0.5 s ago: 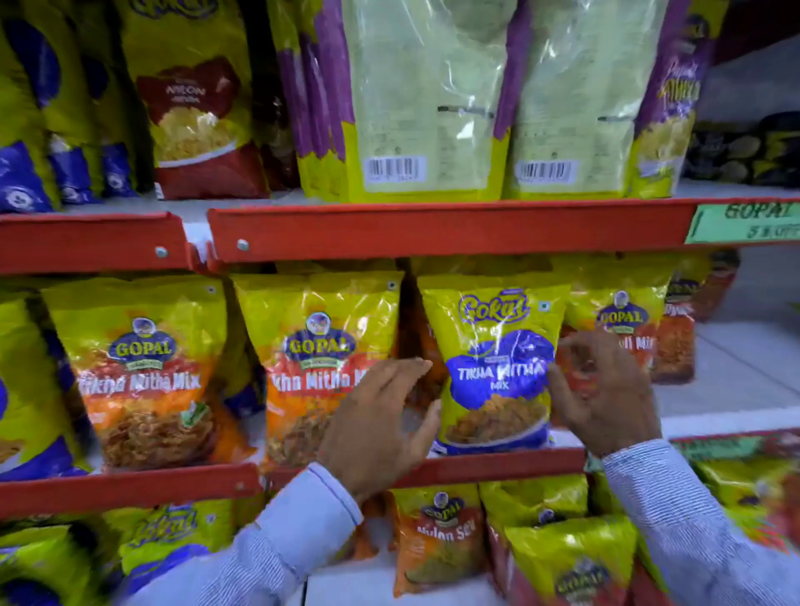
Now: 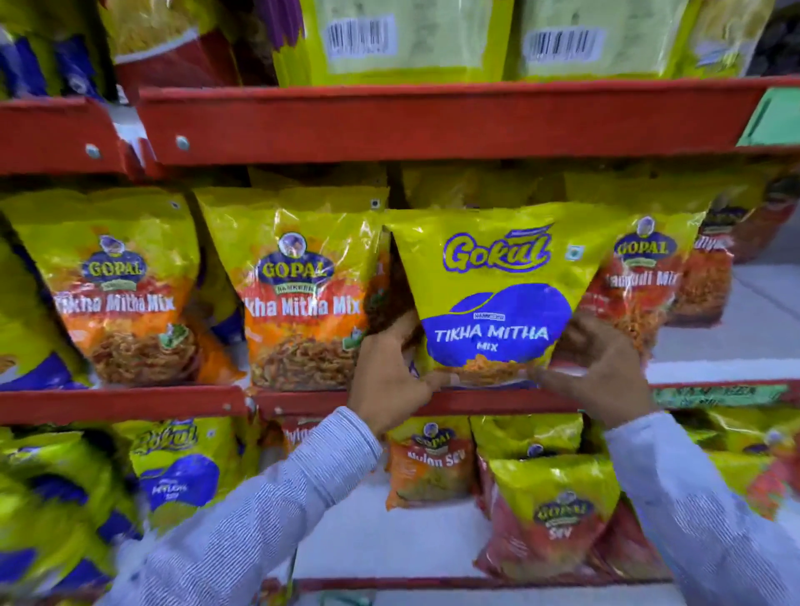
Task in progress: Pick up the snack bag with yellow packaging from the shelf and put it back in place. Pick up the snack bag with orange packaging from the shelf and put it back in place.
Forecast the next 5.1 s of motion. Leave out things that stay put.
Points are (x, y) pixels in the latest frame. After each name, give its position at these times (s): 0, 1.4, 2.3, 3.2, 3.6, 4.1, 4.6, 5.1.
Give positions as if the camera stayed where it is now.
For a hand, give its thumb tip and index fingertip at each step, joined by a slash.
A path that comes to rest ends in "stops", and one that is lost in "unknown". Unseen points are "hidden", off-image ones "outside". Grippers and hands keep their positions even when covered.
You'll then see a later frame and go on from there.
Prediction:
yellow and blue Gokul Tikha Mitha Mix bag: (491, 302) (283, 486) stops
orange and yellow Gopal Tikha Mitha Mix bag: (119, 290) (119, 290) (84, 292) (460, 295) (476, 296) (479, 299) (490, 288) (482, 294)
left hand: (459, 378)/(443, 318) (167, 433)/(151, 387) (64, 383)/(26, 329) (451, 380)/(420, 335) (480, 351)/(426, 309) (478, 249)/(458, 193) (381, 380)/(371, 322) (316, 522)/(292, 477)
right hand: (523, 382)/(537, 323) (232, 422)/(230, 374) (116, 380)/(130, 304) (499, 378)/(504, 326) (509, 352)/(517, 312) (509, 232)/(525, 188) (442, 366)/(447, 309) (374, 506)/(372, 484)

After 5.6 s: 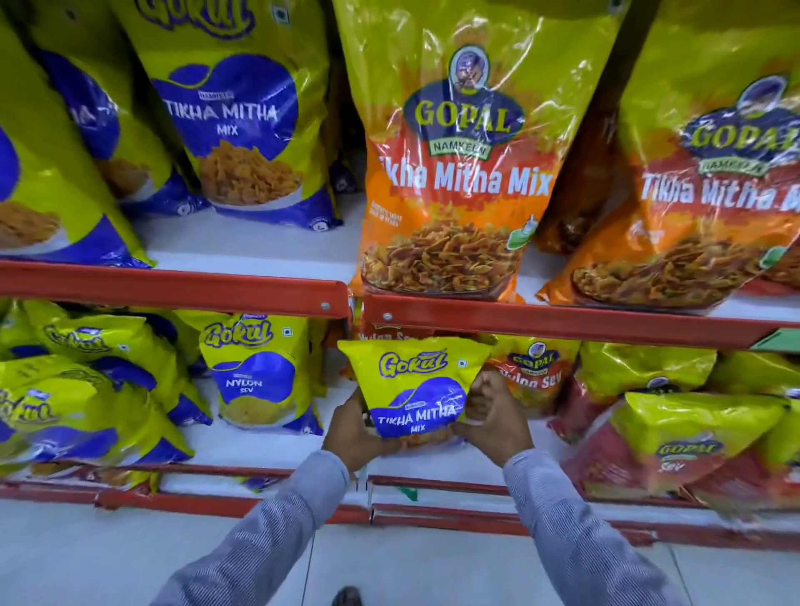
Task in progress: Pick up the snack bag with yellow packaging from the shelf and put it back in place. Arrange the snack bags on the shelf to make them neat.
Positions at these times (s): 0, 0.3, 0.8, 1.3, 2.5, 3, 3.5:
yellow and blue Gokul Tikha Mitha Mix bag: (415, 394) (422, 400) (401, 281) (159, 124) (183, 128) (158, 119) (194, 125)
left hand: (407, 447)/(391, 393) (392, 455)/(384, 402) (351, 383)/(336, 303) (157, 223)/(146, 168) (144, 100)/(140, 16) (306, 183)/(284, 72) (412, 213)/(412, 108)
right hand: (455, 433)/(472, 394) (460, 439)/(475, 382) (466, 359)/(489, 256) (226, 198)/(252, 108) (232, 123)/(214, 13) (409, 168)/(444, 53) (460, 197)/(500, 103)

